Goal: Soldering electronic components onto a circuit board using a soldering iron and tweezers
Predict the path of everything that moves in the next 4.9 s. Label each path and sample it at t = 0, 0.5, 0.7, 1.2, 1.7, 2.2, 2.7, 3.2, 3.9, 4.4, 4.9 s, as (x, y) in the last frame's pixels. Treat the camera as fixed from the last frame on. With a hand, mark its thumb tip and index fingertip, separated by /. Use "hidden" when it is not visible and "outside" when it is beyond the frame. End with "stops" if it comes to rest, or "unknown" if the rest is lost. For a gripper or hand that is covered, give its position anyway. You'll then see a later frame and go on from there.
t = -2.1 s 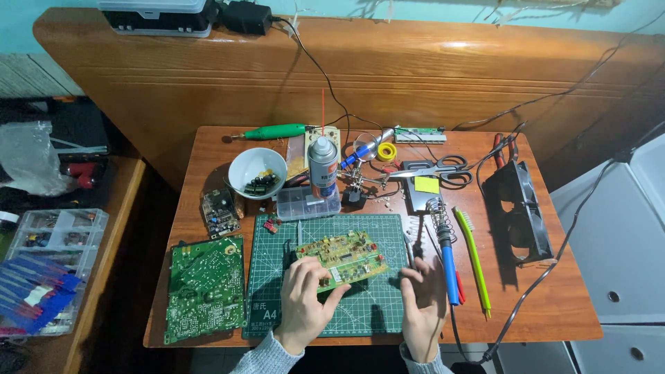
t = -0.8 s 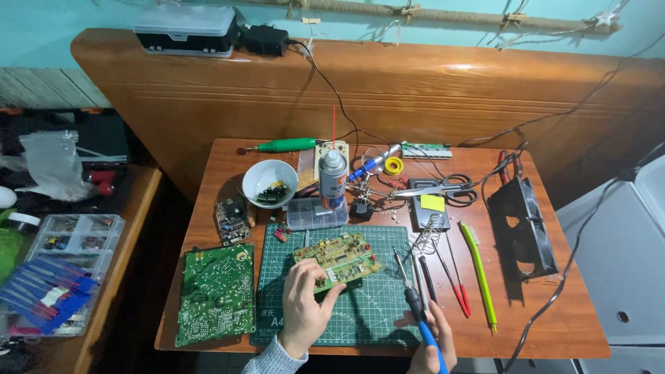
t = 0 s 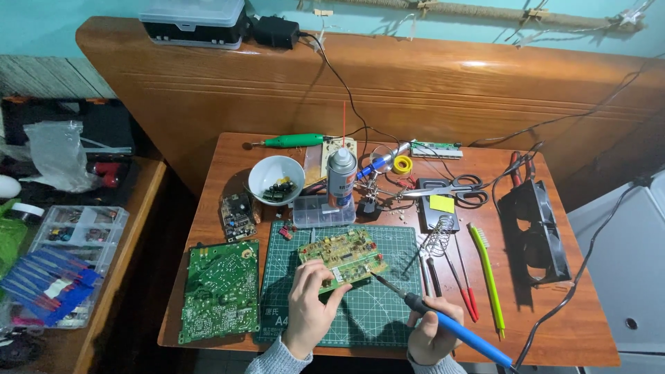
right hand: (431, 312)/(426, 302) (424, 310)/(422, 304) (419, 311)/(418, 306) (417, 310)/(421, 303) (415, 304)/(416, 303) (427, 307)/(423, 302) (420, 303)/(416, 301) (419, 305)/(415, 302) (422, 300)/(420, 299) stops

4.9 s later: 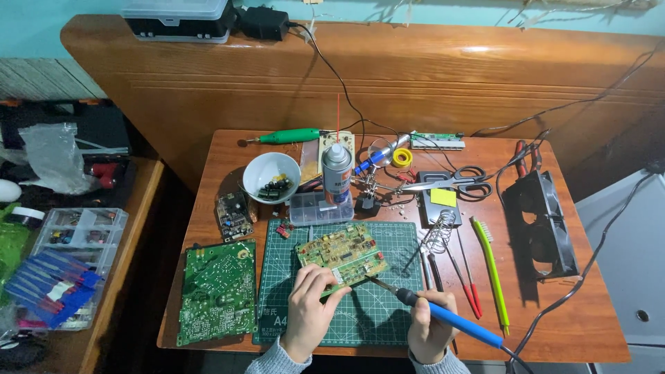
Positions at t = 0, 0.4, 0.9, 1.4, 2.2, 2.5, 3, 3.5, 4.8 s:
blue-handled soldering iron: (428, 308) (426, 305) (422, 310) (416, 321) stops
left hand: (349, 291)/(336, 286) (349, 290)/(336, 288) (349, 290)/(336, 289) (348, 290)/(336, 289) (346, 288)/(329, 265) stops
right hand: (423, 299)/(420, 299) (421, 296)/(419, 296) (416, 303)/(414, 298) (408, 317)/(408, 308) (405, 316)/(406, 306) (404, 321)/(403, 312) (405, 320)/(405, 310) stops

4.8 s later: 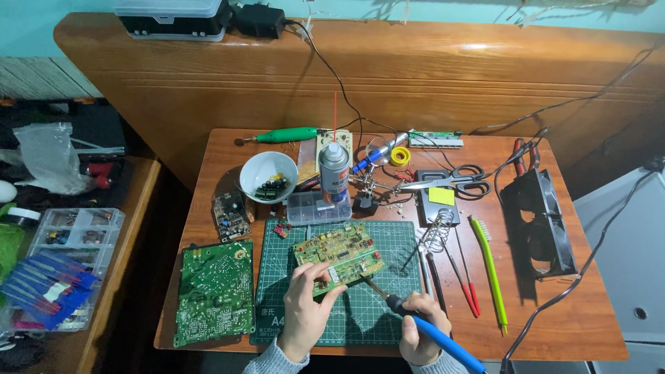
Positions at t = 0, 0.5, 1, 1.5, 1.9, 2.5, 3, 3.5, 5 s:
blue-handled soldering iron: (414, 319) (417, 320) (417, 319) (419, 316) (423, 314) (422, 310) (423, 307) (426, 307) (420, 314)
left hand: (342, 288)/(327, 263) (342, 288)/(327, 263) (342, 288)/(327, 264) (342, 288)/(328, 265) (342, 288)/(329, 265) (343, 289)/(332, 266) (345, 290)/(333, 274) (345, 290)/(333, 277) (344, 288)/(334, 282)
right hand: (407, 317)/(407, 307) (410, 317)/(409, 307) (411, 316)/(410, 307) (413, 311)/(411, 302) (417, 308)/(416, 302) (417, 300)/(414, 300) (419, 296)/(415, 298) (423, 297)/(418, 300) (415, 306)/(414, 301)

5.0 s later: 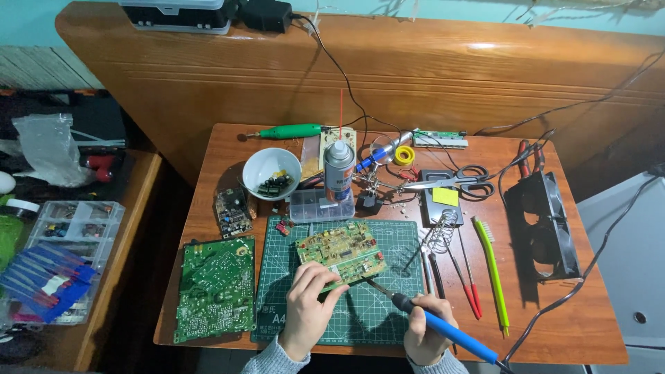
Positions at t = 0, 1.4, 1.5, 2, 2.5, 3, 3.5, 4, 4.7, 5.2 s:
left hand: (347, 287)/(337, 281) (347, 287)/(338, 280) (348, 288)/(338, 280) (347, 287)/(338, 280) (347, 287)/(338, 281) (347, 286)/(338, 281) (347, 287)/(338, 281) (347, 287)/(338, 281) (347, 288)/(337, 279) (345, 287)/(331, 265)

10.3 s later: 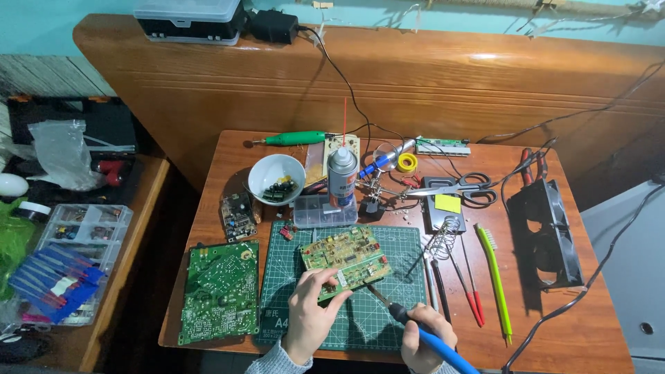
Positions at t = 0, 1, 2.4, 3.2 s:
blue-handled soldering iron: (418, 330) (407, 335) stops
right hand: (411, 321)/(411, 311) (398, 325)/(397, 319) (396, 327)/(396, 321) (403, 327)/(399, 321)

